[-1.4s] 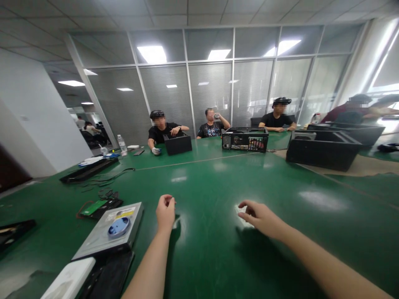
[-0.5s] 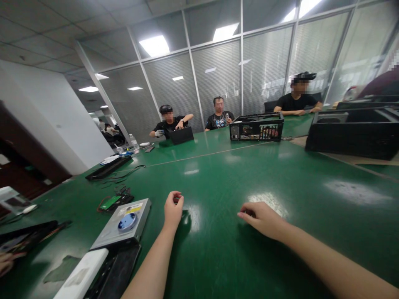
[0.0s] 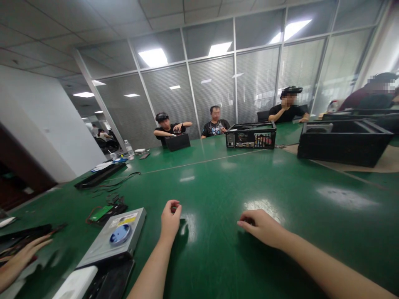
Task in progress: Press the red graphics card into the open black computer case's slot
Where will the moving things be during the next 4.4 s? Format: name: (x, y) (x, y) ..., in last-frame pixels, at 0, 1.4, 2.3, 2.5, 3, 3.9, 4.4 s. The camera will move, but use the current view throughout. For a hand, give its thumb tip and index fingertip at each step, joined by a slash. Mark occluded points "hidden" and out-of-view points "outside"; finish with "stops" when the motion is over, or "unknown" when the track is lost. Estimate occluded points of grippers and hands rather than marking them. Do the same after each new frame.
red graphics card: hidden hidden (227, 225) (227, 225) (234, 205) (224, 204) (220, 198)
left hand: (181, 206)/(179, 203) (153, 205)/(156, 202) (162, 202)/(164, 201) (166, 200)/(168, 199) (172, 202)/(173, 203) (173, 203)/(174, 204) (164, 204)/(165, 204)
right hand: (239, 223)/(241, 227) (216, 206)/(215, 180) outside/(264, 233) (252, 260)/(232, 210) (246, 214)/(232, 201) (231, 198)/(230, 193) unknown

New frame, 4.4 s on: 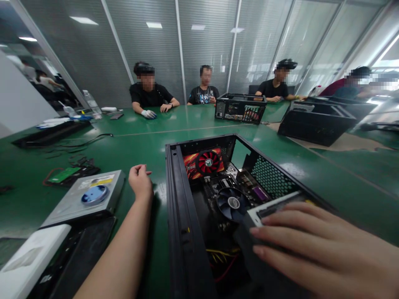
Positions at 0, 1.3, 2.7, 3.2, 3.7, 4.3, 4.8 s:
left hand: (144, 167)/(145, 167) (147, 167)/(147, 165) (160, 174)/(157, 174) stops

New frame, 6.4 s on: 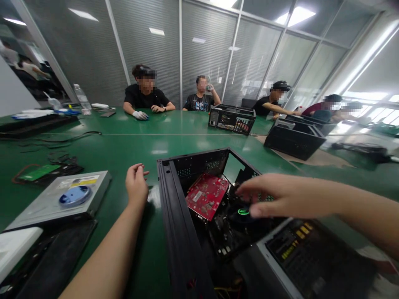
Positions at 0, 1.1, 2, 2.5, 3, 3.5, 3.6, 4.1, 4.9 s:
open black computer case: (234, 228) (234, 228) (234, 228) (234, 228) (194, 175) (157, 110) stops
red graphics card: (207, 195) (203, 191) (205, 176) (207, 174) (207, 174) hidden hidden hidden hidden
left hand: (141, 169)/(142, 165) (150, 168)/(153, 170) (152, 169)/(155, 172) (151, 169)/(154, 171) (126, 169)/(131, 169) (131, 168)/(132, 169) (131, 168)/(132, 168) (139, 168)/(140, 170) (159, 177)/(161, 179)
right hand: (247, 215)/(240, 205) (203, 189)/(205, 190) (204, 169)/(202, 167) unknown

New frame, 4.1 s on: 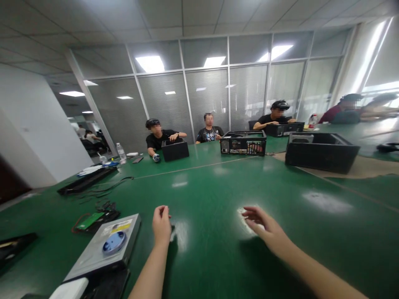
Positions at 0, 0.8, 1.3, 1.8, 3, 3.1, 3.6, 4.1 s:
left hand: (166, 206)/(167, 207) (184, 213)/(186, 215) (184, 213)/(184, 212) (184, 210)/(182, 209) (188, 215)/(187, 215) stops
right hand: (249, 220)/(244, 210) (251, 213)/(248, 209) (250, 215)/(248, 211) (249, 216)/(246, 209) (251, 215)/(249, 211) (251, 216)/(248, 212) (249, 220)/(247, 218) (249, 222)/(247, 222)

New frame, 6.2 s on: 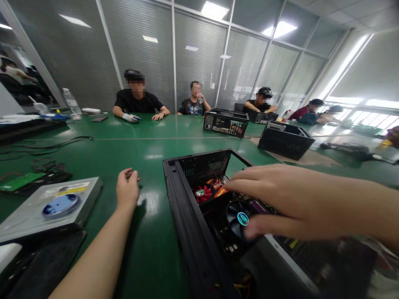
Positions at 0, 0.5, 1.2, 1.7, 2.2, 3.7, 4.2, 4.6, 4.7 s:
open black computer case: (234, 228) (234, 228) (234, 228) (234, 228) hidden (157, 108) stops
red graphics card: (209, 191) (209, 185) (209, 178) (209, 175) stops
left hand: (137, 172)/(133, 169) (143, 175)/(136, 171) (144, 175)/(137, 172) (143, 175)/(136, 171) (140, 174)/(134, 171) (142, 177)/(138, 172) (147, 177)/(143, 174) stops
right hand: (241, 228)/(232, 199) (217, 183)/(209, 177) (212, 167)/(211, 169) (220, 172)/(214, 165) unknown

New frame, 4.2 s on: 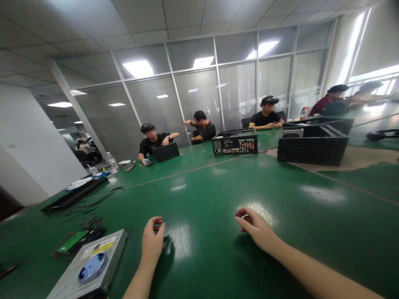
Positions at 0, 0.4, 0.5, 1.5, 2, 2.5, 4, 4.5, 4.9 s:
open black computer case: (166, 152) (166, 152) (166, 152) (166, 152) (166, 152) (166, 152) (166, 152) (177, 182) (180, 183)
left hand: (164, 223)/(162, 219) (165, 223)/(163, 218) (165, 223)/(163, 218) (169, 226)/(166, 228) (168, 227)/(165, 227) (168, 231)/(166, 228) (159, 224)/(155, 221) (147, 222)/(151, 217) (144, 224)/(147, 219)
right hand: (237, 217)/(237, 218) (236, 219)/(235, 218) (236, 219)/(236, 218) (234, 224)/(233, 221) (233, 228)/(232, 225) (233, 233)/(233, 230) (232, 235)/(231, 232) (181, 198)/(181, 180) (171, 190)/(178, 179)

